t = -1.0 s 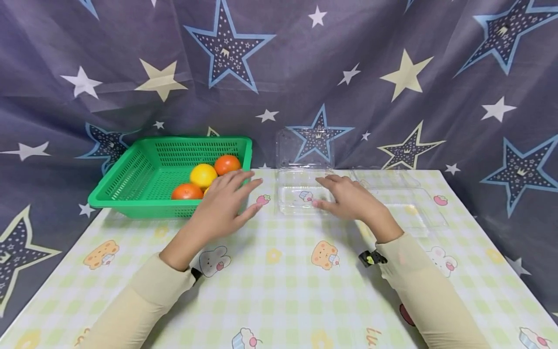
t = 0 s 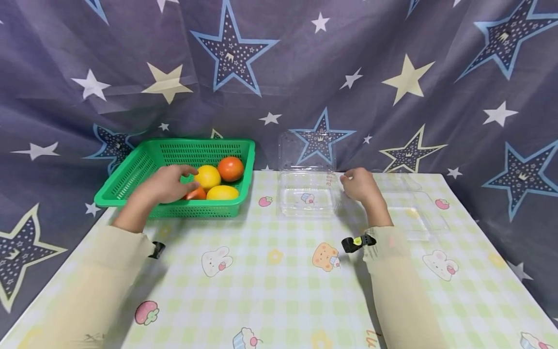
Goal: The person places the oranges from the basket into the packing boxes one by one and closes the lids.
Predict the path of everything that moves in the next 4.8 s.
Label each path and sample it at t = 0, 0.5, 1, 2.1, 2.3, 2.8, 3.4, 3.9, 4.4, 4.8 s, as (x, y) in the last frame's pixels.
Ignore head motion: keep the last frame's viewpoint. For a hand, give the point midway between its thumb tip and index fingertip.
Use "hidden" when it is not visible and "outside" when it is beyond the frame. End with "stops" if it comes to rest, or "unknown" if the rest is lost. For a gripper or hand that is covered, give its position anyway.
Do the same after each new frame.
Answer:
red-orange orange: (195, 195) (196, 192) (196, 192) (196, 186) (196, 180) (206, 161) (233, 155) (269, 164) (292, 179) (298, 185)
left hand: (195, 179) (193, 187) (195, 191) (196, 184) (198, 177) (207, 162) (234, 155) (270, 165) (293, 182) (299, 188)
right hand: (334, 176) (328, 184) stops

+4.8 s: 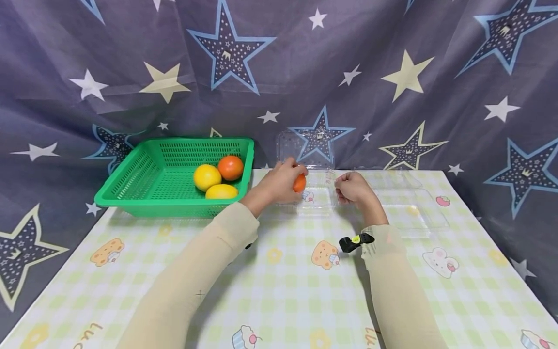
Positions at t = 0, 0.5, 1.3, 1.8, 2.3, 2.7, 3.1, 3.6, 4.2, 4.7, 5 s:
left hand: (298, 186) (299, 189) (295, 184) (267, 169) (236, 166) (219, 169) (214, 171) (209, 175) (204, 181) (202, 184) (201, 177)

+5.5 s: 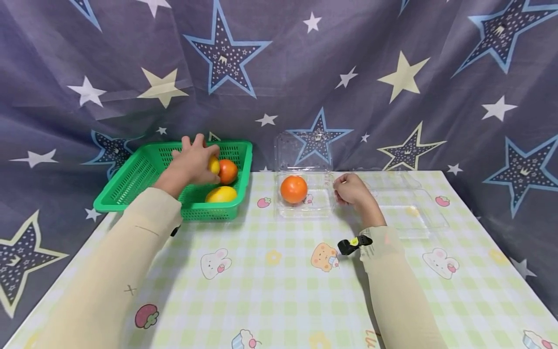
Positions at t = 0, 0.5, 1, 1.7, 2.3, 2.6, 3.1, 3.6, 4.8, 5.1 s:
yellow orange: (212, 166) (235, 162) (258, 164) (298, 175) (316, 186) (320, 190) (322, 191) (323, 195) (320, 193) (319, 192)
left hand: (214, 169) (236, 164) (260, 168) (301, 180) (316, 191) (319, 192) (320, 194) (317, 197) (311, 187) (295, 165)

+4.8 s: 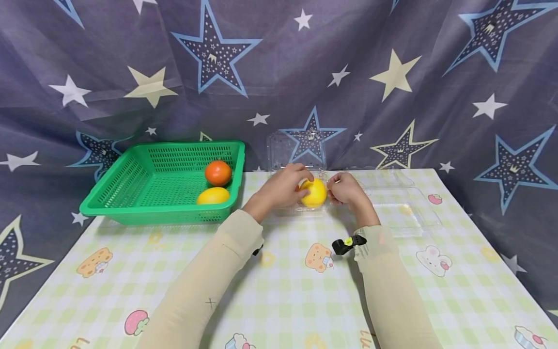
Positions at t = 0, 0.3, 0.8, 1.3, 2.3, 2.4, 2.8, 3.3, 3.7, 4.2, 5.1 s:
left hand: (304, 187) (288, 165) (265, 155) (258, 155) (260, 144) (260, 142) (258, 143) (267, 155) (269, 165) (270, 183) (271, 207)

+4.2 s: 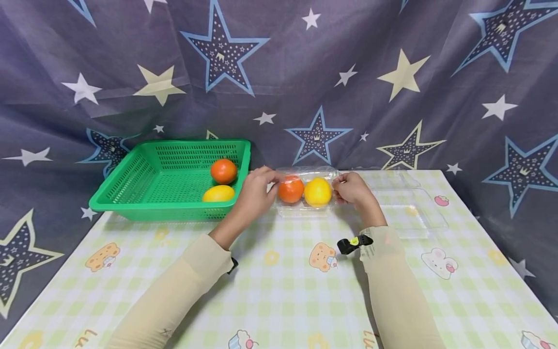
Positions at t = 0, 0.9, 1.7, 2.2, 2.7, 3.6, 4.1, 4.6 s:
left hand: (275, 182) (276, 205) stops
right hand: (325, 185) (330, 183) (329, 181) (326, 180) (324, 187) (325, 208) (323, 203) (323, 203)

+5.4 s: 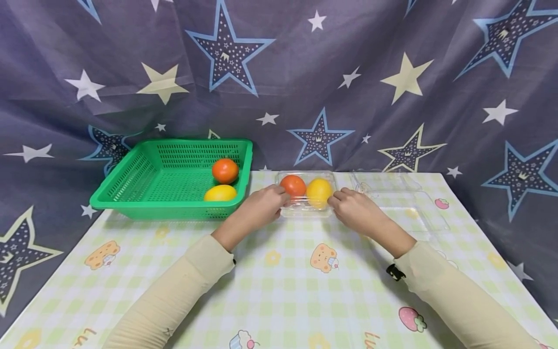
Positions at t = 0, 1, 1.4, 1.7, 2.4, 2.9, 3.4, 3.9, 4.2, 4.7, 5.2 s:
red-orange orange: (293, 188) (293, 186) (293, 181) (292, 178) (292, 171) stops
yellow orange: (319, 192) (317, 190) (316, 186) (315, 183) (313, 175) stops
clear plastic clamshell box: (306, 193) (306, 190) (305, 186) (304, 183) (303, 176) stops
left hand: (275, 207) (286, 201) (287, 196) (287, 191) (286, 182) (285, 180) (286, 180) (272, 170) (254, 170) (230, 177) (218, 185)
right hand: (325, 205) (312, 200) (311, 195) (310, 191) (307, 183) (307, 182) (311, 179) (333, 178) (353, 180) (390, 182) (415, 183)

